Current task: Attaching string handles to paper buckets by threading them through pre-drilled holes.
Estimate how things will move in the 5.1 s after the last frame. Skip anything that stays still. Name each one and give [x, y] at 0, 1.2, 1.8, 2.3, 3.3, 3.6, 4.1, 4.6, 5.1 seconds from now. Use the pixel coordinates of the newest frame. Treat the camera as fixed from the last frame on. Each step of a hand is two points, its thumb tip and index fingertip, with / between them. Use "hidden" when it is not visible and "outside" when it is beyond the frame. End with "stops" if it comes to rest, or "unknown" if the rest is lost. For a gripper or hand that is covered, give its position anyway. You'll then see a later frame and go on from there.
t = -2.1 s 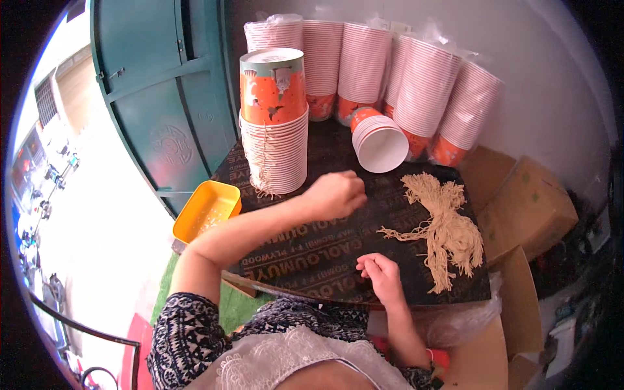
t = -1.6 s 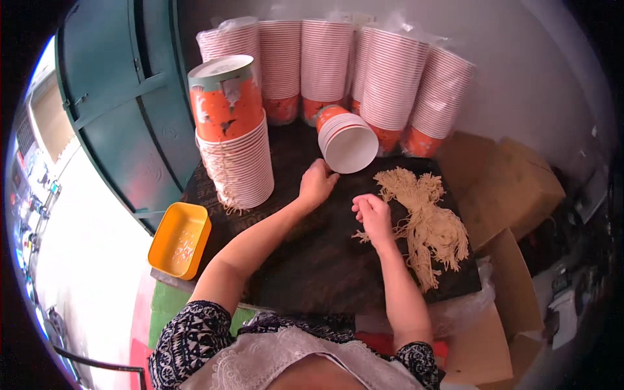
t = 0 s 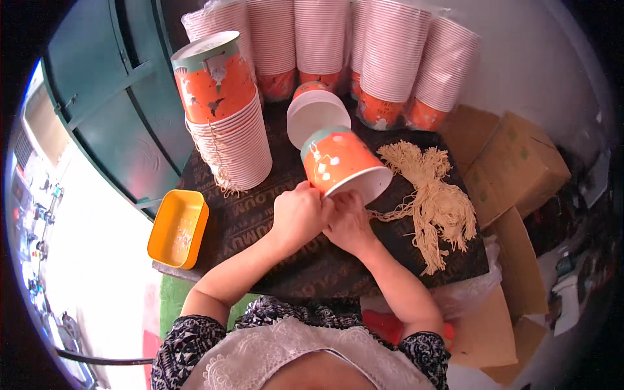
orange paper bucket: [344, 168] [305, 203] [287, 202] [285, 198] [290, 196] [291, 195] stops
single beige string: hidden hidden hidden hidden hidden [410, 210] [392, 229] [369, 250] [369, 246]
left hand: [324, 197]/[310, 202] [300, 231]/[305, 211] [275, 235]/[274, 228] [288, 245]/[285, 234] [295, 236]/[294, 228] [295, 235]/[296, 227] [297, 230]/[300, 220] [309, 253]/[304, 254] [284, 236]/[283, 247]
right hand: [321, 218]/[323, 199] [325, 233]/[321, 225] [375, 213]/[378, 203] [410, 203]/[412, 202] [408, 209]/[405, 205] [402, 209]/[402, 208] [351, 244]/[351, 242] [323, 268]/[324, 265] [329, 251]/[331, 251]

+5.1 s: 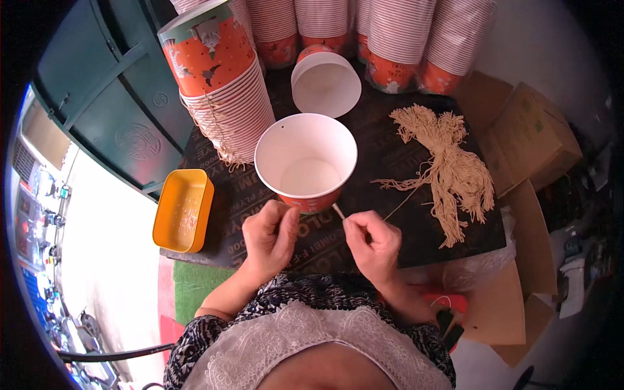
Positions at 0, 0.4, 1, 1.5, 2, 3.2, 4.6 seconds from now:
orange paper bucket: [306, 162] [306, 162] [306, 162] [306, 160] [291, 185] [289, 185] [307, 174]
single beige string: [388, 217] [394, 213] [396, 211] [395, 211] [396, 203] [392, 206] [398, 192]
left hand: [295, 210]/[294, 222] [286, 210]/[284, 221] [286, 204]/[284, 211] [320, 189]/[329, 184] [338, 191]/[334, 193] [338, 187]/[326, 188] [344, 190]/[338, 185]
right hand: [345, 223]/[347, 223] [349, 209]/[351, 212] [345, 203]/[348, 205] [339, 196]/[342, 195] [346, 184]/[343, 189] [340, 196]/[337, 201] [370, 185]/[365, 174]

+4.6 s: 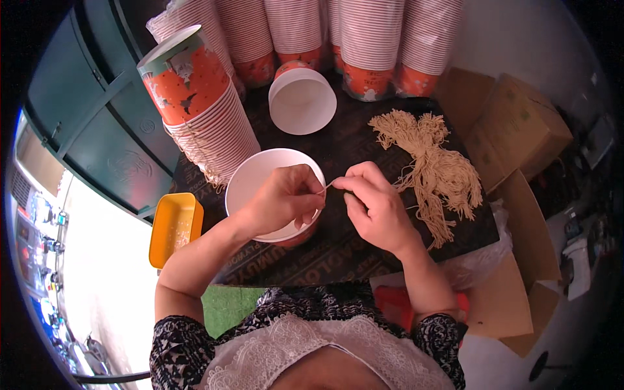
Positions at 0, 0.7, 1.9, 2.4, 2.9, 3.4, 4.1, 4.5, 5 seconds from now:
single beige string: [375, 200] [368, 201] [364, 204] [363, 202] [347, 194] [340, 202] stops
left hand: [322, 203]/[317, 199] [325, 201]/[320, 199] [323, 197]/[317, 188] [323, 201]/[316, 194] [320, 198]/[316, 196] [312, 193]/[308, 195] [316, 210]/[316, 204] [324, 199]/[322, 193] [318, 206]/[320, 198]
right hand: [348, 196]/[341, 186] [334, 198]/[338, 194] [338, 193]/[333, 186] [332, 194]/[327, 187] [342, 210]/[342, 205] [345, 210]/[345, 205] [333, 202]/[335, 197] [333, 205]/[334, 203] [336, 204]/[331, 208]

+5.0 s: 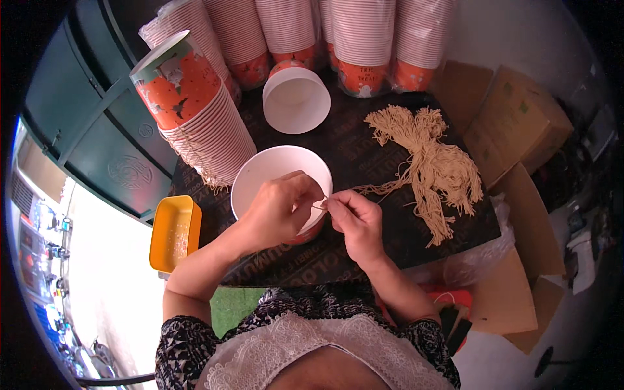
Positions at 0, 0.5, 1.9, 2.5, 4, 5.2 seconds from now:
orange paper bucket: [282, 193] [282, 193] [303, 201] [307, 193] [265, 184] [267, 192]
single beige string: [333, 203] [335, 202] [369, 181] [363, 148] [292, 196] [298, 181]
left hand: [311, 205]/[313, 197] [321, 214]/[318, 206] [260, 177]/[277, 166] [265, 226]/[271, 221] [303, 232]/[293, 221] [264, 232]/[260, 228]
right hand: [330, 203]/[325, 207] [333, 203]/[330, 203] [380, 170]/[381, 168] [392, 137]/[376, 147] [325, 214]/[327, 214] [317, 223]/[322, 226]

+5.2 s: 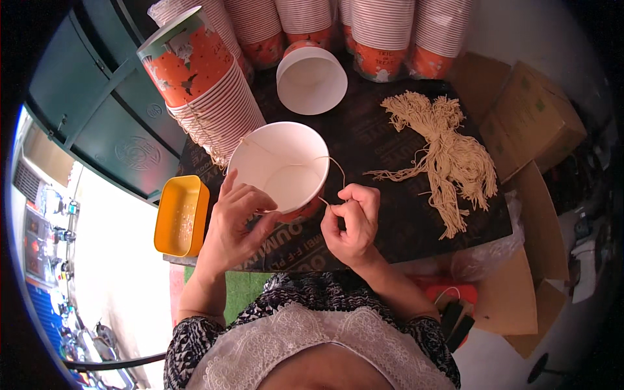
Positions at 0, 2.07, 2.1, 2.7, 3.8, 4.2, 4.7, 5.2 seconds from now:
single beige string: [312, 162] [309, 173] [308, 172] [292, 172] [296, 172] [297, 172] [292, 168] [290, 166]
left hand: [274, 215]/[270, 210] [318, 198]/[313, 203] [318, 198]/[314, 202] [326, 195]/[326, 194] [323, 198]/[323, 191] [326, 199]/[323, 193] stops
right hand: [330, 207]/[335, 210] [333, 202]/[332, 194] [337, 199]/[335, 189] [320, 175]/[311, 170] [335, 197]/[339, 190] [340, 193]/[340, 187] stops

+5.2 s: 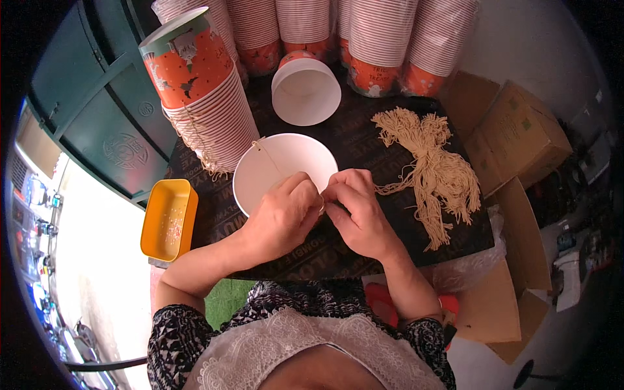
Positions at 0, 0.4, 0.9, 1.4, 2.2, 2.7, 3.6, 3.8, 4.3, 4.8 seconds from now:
single beige string: [285, 177] [283, 177] [309, 192] [312, 194] [310, 191] [307, 182] [303, 178] [305, 179] [309, 178] [310, 177]
left hand: [318, 211]/[312, 204] [316, 205]/[309, 200] [306, 188]/[300, 188] [314, 190]/[311, 186] [314, 203]/[312, 197] [309, 222]/[309, 214] [309, 225]/[311, 219] [310, 223]/[312, 216] [314, 217]/[314, 213] [310, 224]/[318, 211]
right hand: [331, 205]/[329, 197] [333, 207]/[333, 202] [333, 219]/[333, 216] [330, 217]/[331, 212] [322, 214]/[327, 208] [325, 214]/[331, 211] [322, 219]/[324, 212] [321, 222]/[322, 214] [327, 219]/[328, 216] [328, 215]/[327, 217]

